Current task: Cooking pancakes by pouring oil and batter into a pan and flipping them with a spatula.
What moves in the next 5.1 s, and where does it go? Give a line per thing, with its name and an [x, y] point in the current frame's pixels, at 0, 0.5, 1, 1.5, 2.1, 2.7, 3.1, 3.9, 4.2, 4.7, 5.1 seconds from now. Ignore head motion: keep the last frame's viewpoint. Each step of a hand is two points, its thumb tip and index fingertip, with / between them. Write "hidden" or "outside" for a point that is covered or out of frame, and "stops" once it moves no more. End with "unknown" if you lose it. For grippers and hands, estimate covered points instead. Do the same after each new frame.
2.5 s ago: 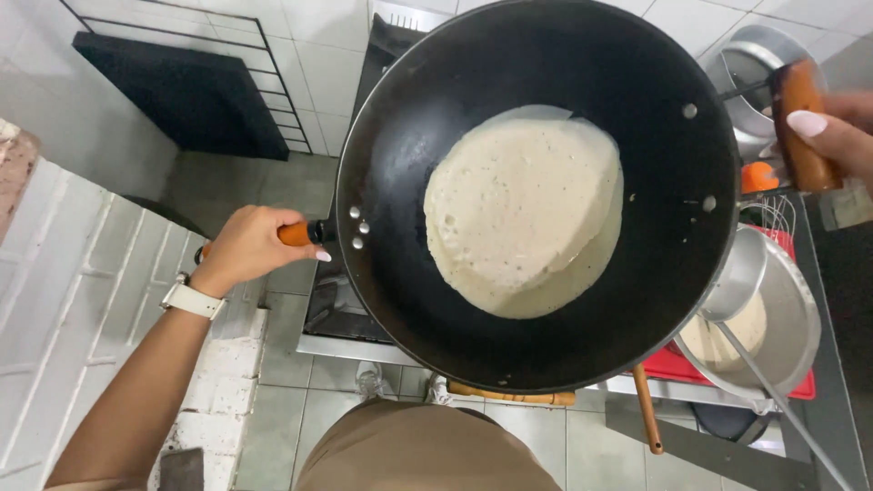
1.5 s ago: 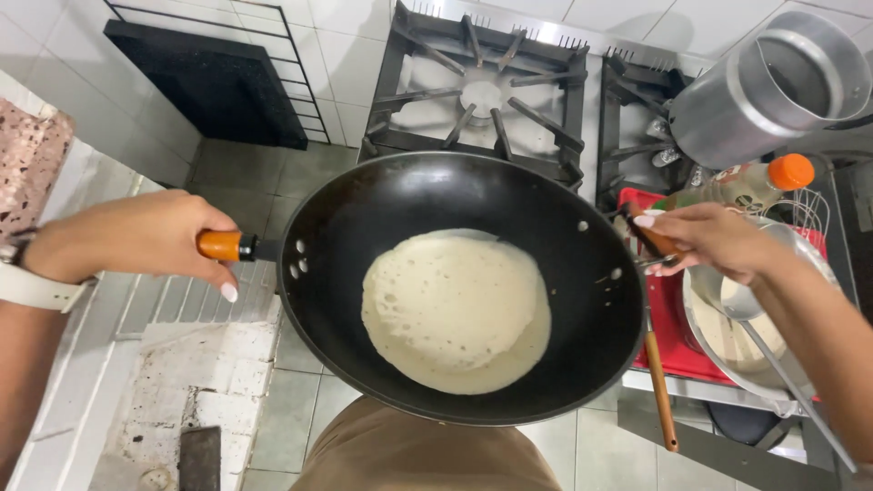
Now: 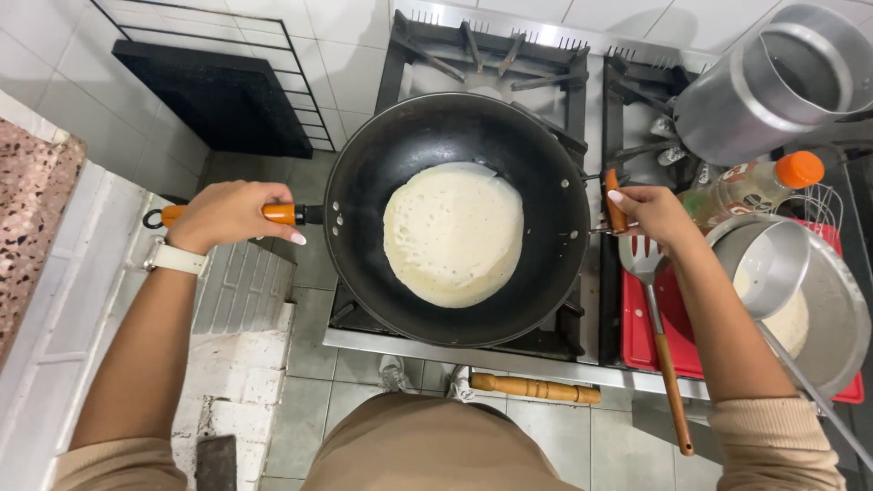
slotted spatula with wooden handle: [660, 341] [660, 341] [660, 341] [660, 341] [660, 341] [672, 341] [650, 338] [710, 332] [728, 302] [605, 296] hidden
left hand: [302, 242]/[288, 219] [307, 246]/[292, 221] [307, 242]/[295, 214] [310, 242]/[299, 215] [296, 228]/[287, 204] [283, 226]/[281, 208] [281, 226]/[282, 208] [276, 226]/[279, 214] [277, 227]/[279, 212] [282, 226]/[285, 210] [285, 229]/[283, 209]
right hand: [610, 195]/[615, 195] [614, 190]/[620, 187] [613, 197]/[618, 194] [618, 199]/[622, 197] [631, 219]/[635, 209] [658, 348]/[673, 356] [642, 384]/[658, 367] [695, 380]/[712, 361] [752, 387]/[727, 370] [641, 286]/[654, 277] [597, 240]/[613, 242]

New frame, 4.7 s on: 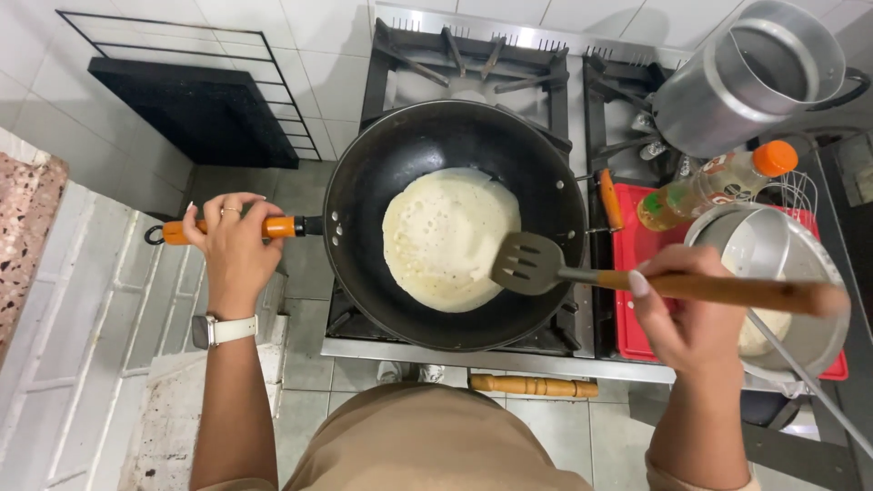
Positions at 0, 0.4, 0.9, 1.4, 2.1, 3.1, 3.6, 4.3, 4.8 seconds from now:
slotted spatula with wooden handle: [628, 281] [588, 253] [599, 223] [587, 256] [531, 295] hidden [463, 80] [408, 102] [443, 79]
left hand: [277, 236]/[279, 220] [280, 239]/[277, 219] [277, 236]/[281, 221] [276, 235]/[282, 221] [279, 237]/[280, 219] [282, 201]/[288, 184] [275, 184]/[296, 170] stops
right hand: [638, 276]/[649, 267] [592, 234]/[607, 235] [614, 203]/[619, 202] [605, 249]/[614, 260] [517, 296]/[533, 303] [640, 163]/[619, 151] [492, 74]/[492, 75] [422, 90]/[425, 97] [461, 67]/[468, 73]

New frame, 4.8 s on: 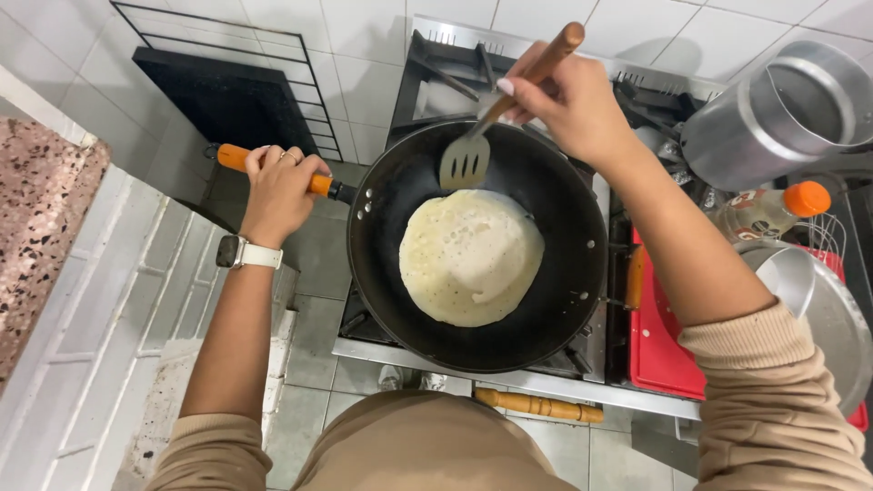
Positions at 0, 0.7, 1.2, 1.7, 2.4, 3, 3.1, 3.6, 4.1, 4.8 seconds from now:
slotted spatula with wooden handle: [501, 106] [439, 167] [436, 186] [425, 223] [437, 274] [434, 278] [437, 291] [495, 318] [656, 232] [638, 265]
right hand: [502, 89]/[508, 94] [450, 157]/[443, 148] [442, 183]/[432, 172] [432, 223]/[416, 212] [440, 263]/[436, 243] [437, 279]/[436, 255] [441, 289]/[439, 266] [519, 300]/[512, 305] [739, 238]/[700, 222] [662, 209]/[679, 240]

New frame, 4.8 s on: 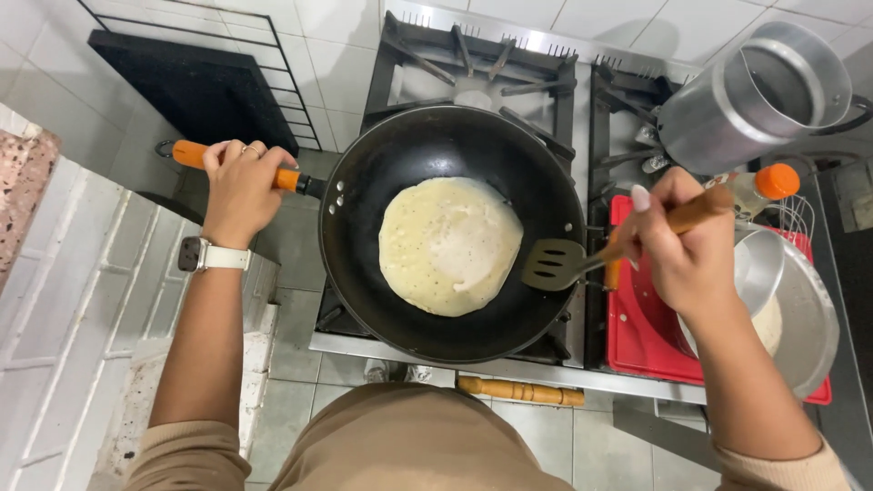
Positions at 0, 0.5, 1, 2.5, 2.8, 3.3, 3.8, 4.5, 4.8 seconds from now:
slotted spatula with wooden handle: [611, 251] [610, 269] [586, 298] [538, 362] [523, 349] [541, 333] [627, 217] [531, 100] [505, 92]
left hand: [269, 184]/[292, 169] [268, 184]/[292, 170] [270, 184]/[287, 167] [289, 246]/[281, 217] [291, 246]/[279, 223] [289, 246]/[283, 215] [283, 242]/[283, 210] stops
right hand: [634, 193]/[651, 225] [649, 215]/[664, 252] [621, 254]/[633, 274] [569, 402]/[579, 373] [536, 356]/[555, 353] [575, 328]/[577, 337] [701, 178]/[701, 191] [544, 79]/[570, 61] [515, 69]/[533, 58]

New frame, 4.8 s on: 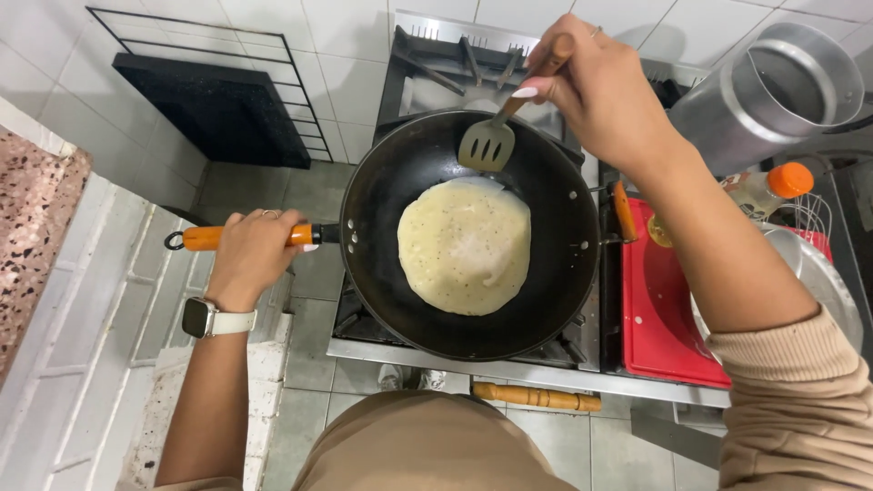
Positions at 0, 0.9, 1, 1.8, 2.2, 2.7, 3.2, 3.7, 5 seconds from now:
slotted spatula with wooden handle: [516, 102] [530, 105] [546, 115] [617, 224] [616, 222] [620, 227] [629, 240] [618, 276] [571, 362]
left hand: [299, 246]/[302, 223] [300, 264]/[285, 271] [298, 265]/[283, 272] [290, 256]/[281, 262] [290, 257]/[282, 263] [292, 257]/[283, 264] stops
right hand: [525, 80]/[542, 69] [573, 101]/[584, 74] [586, 119]/[599, 86] [632, 209]/[659, 223] [658, 170]/[687, 173] [668, 183]/[690, 188] [687, 185]/[710, 190] [671, 227]/[702, 229] [601, 371]/[663, 370]

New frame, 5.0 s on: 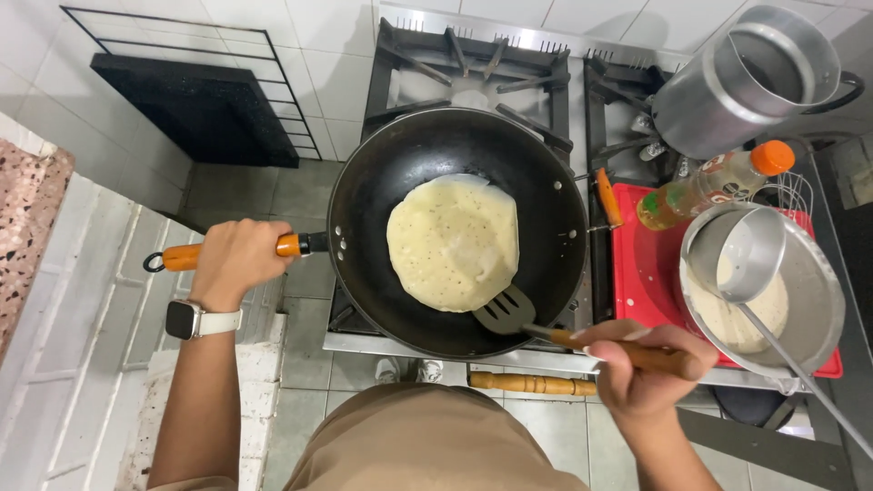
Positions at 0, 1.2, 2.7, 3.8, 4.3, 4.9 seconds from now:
slotted spatula with wooden handle: [566, 338] [505, 345] [611, 257] [653, 236] [590, 262] [542, 295]
right hand: [596, 345]/[655, 341] [544, 351]/[564, 377] [688, 211]/[729, 222] [742, 201]/[784, 221] [683, 324]/[698, 323] [610, 308]/[625, 326]

